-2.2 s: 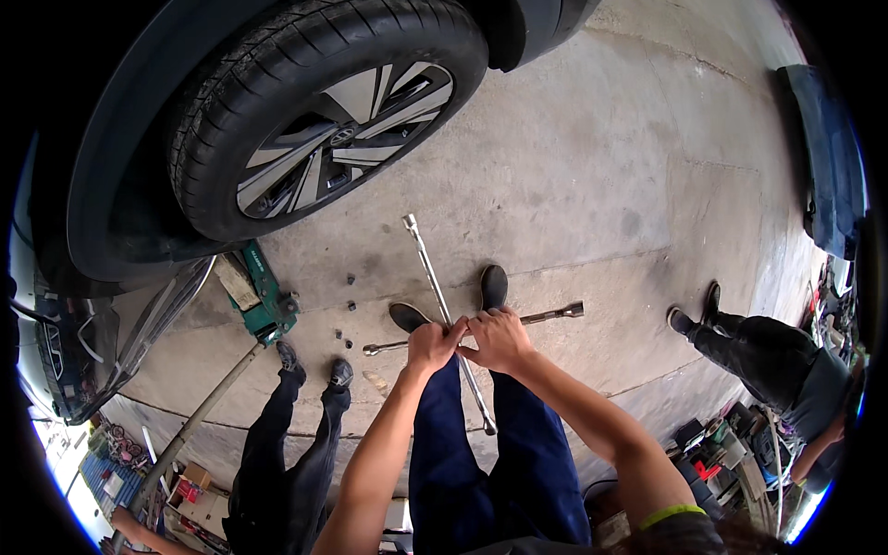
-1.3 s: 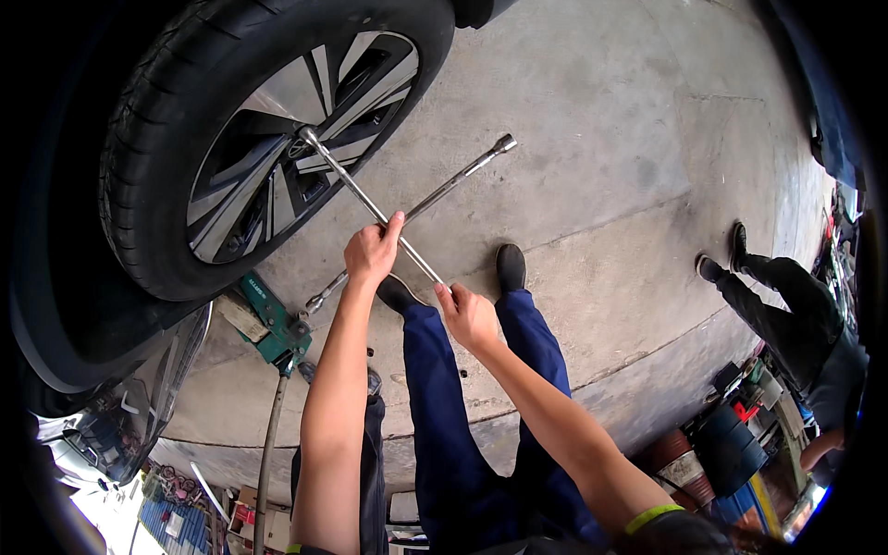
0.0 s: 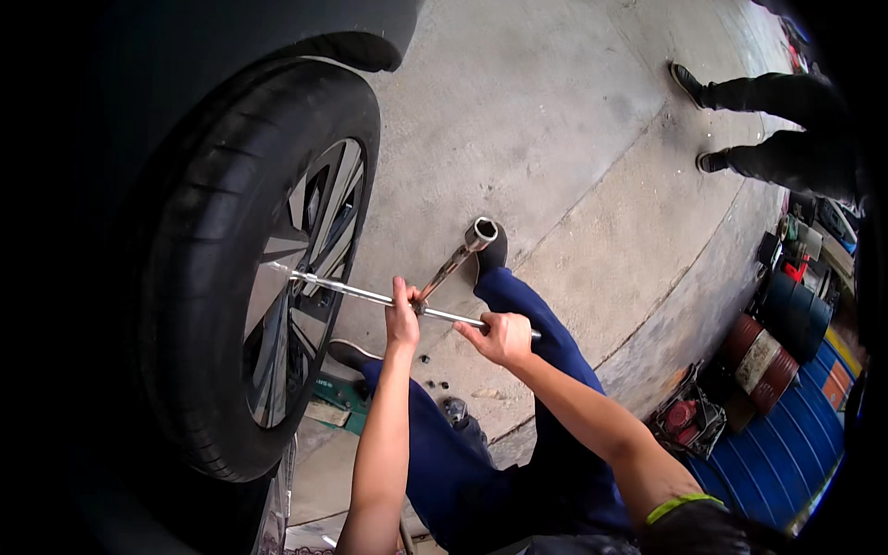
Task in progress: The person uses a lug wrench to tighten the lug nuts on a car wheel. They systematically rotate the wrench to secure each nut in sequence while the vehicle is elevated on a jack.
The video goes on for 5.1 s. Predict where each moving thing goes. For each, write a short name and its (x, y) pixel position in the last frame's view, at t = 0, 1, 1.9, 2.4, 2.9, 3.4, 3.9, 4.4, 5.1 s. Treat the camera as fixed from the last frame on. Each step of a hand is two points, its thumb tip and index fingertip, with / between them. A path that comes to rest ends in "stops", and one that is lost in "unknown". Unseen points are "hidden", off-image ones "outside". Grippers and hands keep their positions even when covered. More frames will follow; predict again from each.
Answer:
chrome cross lug wrench: (418, 305) (422, 314) (414, 330) (415, 323) (419, 328) (421, 309) (418, 309) (414, 310) (425, 306)
left hand: (402, 283)/(417, 302) (424, 323)/(413, 342) (401, 401)/(396, 406) (401, 394)/(396, 403) (397, 369)/(395, 378) (419, 314)/(410, 328) (416, 334)/(413, 339) (410, 332)/(411, 334) (422, 338)/(419, 341)
right hand: (456, 330)/(488, 334) (482, 149)/(483, 166) (447, 163)/(449, 179) (443, 161)/(445, 178) (485, 177)/(489, 216) (461, 202)/(455, 244) (481, 149)/(480, 171) (475, 140)/(472, 158) (486, 145)/(486, 158)

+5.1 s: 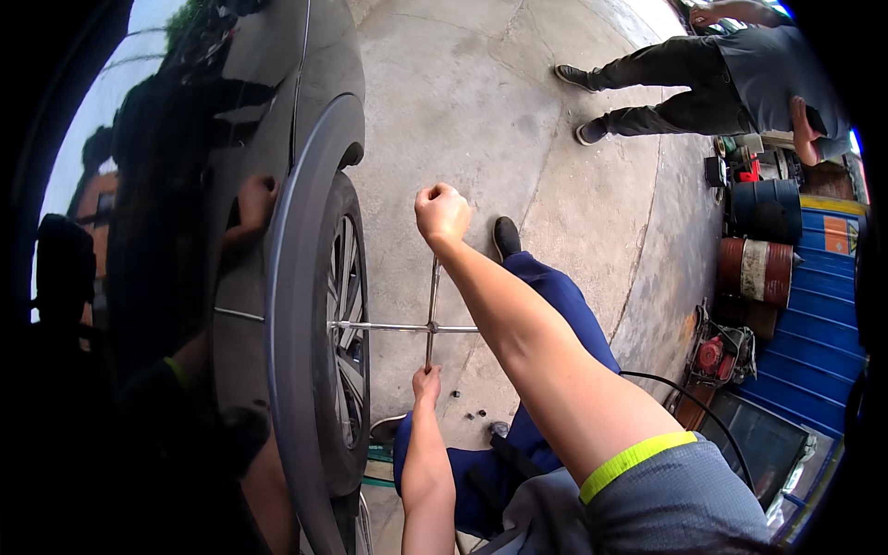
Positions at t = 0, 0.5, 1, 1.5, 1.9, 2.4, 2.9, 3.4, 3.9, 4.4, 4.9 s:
chrome cross lug wrench: (431, 327) (424, 326) (426, 328) (438, 333) (439, 353) (429, 347) (425, 354) (427, 354) (428, 362) (427, 371) (427, 378)
left hand: (439, 365)/(437, 370) (438, 368)/(436, 375) (433, 358)/(431, 363) (437, 357)/(436, 370) (440, 377)/(440, 388) (432, 372)/(432, 384) (429, 377)/(429, 396) (432, 394)/(432, 404) (439, 415)/(439, 424) (443, 430)/(442, 438) (442, 436)/(442, 448)
right hand: (432, 191)/(435, 200) (425, 186)/(430, 199) (421, 202)/(423, 203) (429, 335)/(436, 340) (432, 359)/(441, 361) (417, 355)/(433, 354) (420, 256)/(435, 244) (417, 221)/(421, 232) (414, 234)/(417, 245) (411, 250)/(414, 261) (404, 269)/(407, 277)

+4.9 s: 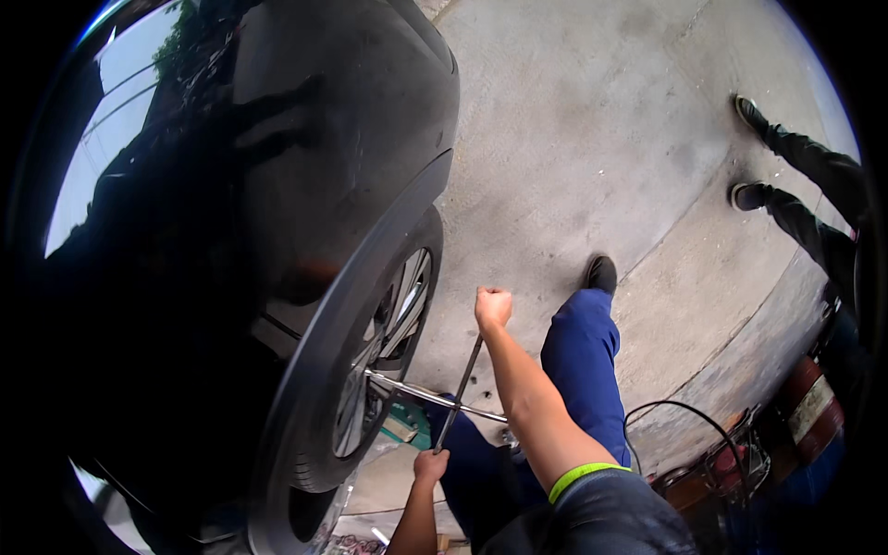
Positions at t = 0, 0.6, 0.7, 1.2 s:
left hand: (444, 452)/(441, 458) (459, 417)/(457, 422) (459, 405)/(459, 409) (463, 391)/(459, 392)
right hand: (480, 290)/(482, 296) (490, 300)/(488, 314) (480, 327)/(478, 340) (490, 333)/(486, 339)

